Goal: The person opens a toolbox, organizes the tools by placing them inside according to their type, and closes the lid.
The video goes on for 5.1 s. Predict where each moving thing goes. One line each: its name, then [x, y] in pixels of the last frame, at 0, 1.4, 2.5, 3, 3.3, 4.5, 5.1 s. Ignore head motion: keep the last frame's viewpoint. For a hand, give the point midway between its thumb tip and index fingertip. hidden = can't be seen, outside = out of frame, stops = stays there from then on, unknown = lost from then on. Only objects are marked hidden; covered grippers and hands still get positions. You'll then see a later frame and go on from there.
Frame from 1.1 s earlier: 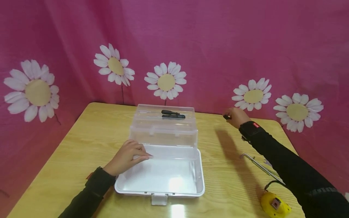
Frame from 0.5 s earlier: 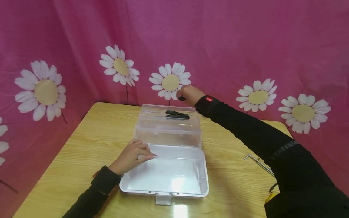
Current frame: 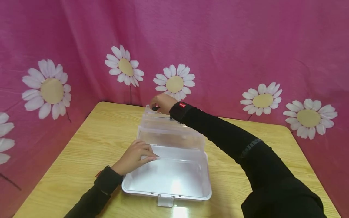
black-handled screwdriver: [156, 108] [159, 115] stops
long silver hex key: [270, 171] [270, 171] [271, 172] [264, 166] [259, 162] [172, 134] [167, 147]
left hand: [160, 157] [161, 157] [174, 188] [170, 194] stops
right hand: [158, 110] [185, 109] [261, 162] [260, 164] [258, 163] [175, 134] [170, 146]

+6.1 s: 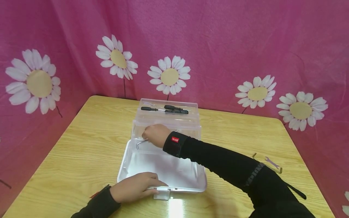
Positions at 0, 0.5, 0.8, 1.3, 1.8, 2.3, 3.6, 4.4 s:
long silver hex key: [147, 140] [157, 137] stops
small brass-colored hex key: hidden hidden hidden [274, 164] [267, 165] [266, 163] [205, 95] [177, 126]
right hand: [150, 139] [176, 133] [211, 126] [261, 147] [269, 167] [268, 162] [210, 97] [183, 127]

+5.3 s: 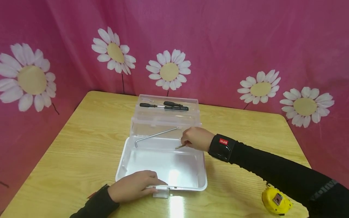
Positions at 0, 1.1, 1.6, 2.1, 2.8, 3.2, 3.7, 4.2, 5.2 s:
small brass-colored hex key: [263, 162] [263, 162] [263, 162] [263, 162] [260, 159] [259, 158] [258, 156] [256, 155] [258, 129]
right hand: [187, 145] [201, 126] [234, 116] [254, 138] [255, 154] [255, 155] [254, 154] [254, 154] [256, 131]

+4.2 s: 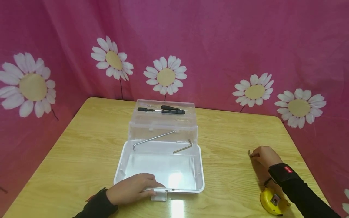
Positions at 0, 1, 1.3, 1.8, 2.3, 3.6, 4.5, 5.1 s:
small brass-colored hex key: [252, 156] [253, 130] [251, 100] [214, 84] [174, 112] [159, 147] [166, 145] [166, 145]
right hand: [251, 155] [251, 132] [250, 104] [215, 88] [178, 114] [164, 146] [179, 130] [248, 122]

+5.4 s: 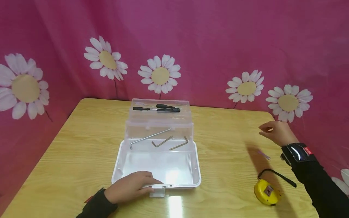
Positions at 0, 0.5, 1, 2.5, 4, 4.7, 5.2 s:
small silver open-ended wrench: [264, 155] [262, 152] [261, 151] [259, 148] [252, 107] [194, 66] [163, 90]
right hand: [257, 131] [261, 150] [259, 150] [257, 148] [250, 109] [197, 71] [166, 92]

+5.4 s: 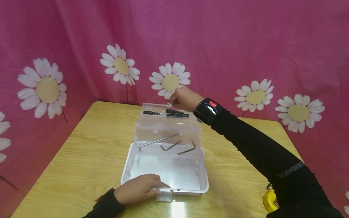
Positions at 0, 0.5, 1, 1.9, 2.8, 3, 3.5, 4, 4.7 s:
small silver open-ended wrench: [171, 105] [171, 119] [171, 120] [169, 123] [174, 123] stops
yellow tape measure with black strap: [272, 201] [272, 201] [272, 201] [272, 201] [272, 201] [272, 201] [272, 201] [272, 201] [268, 193]
right hand: [174, 107] [177, 120] [175, 120] [172, 124] [176, 120] [188, 116] [235, 135] [257, 179] [257, 194]

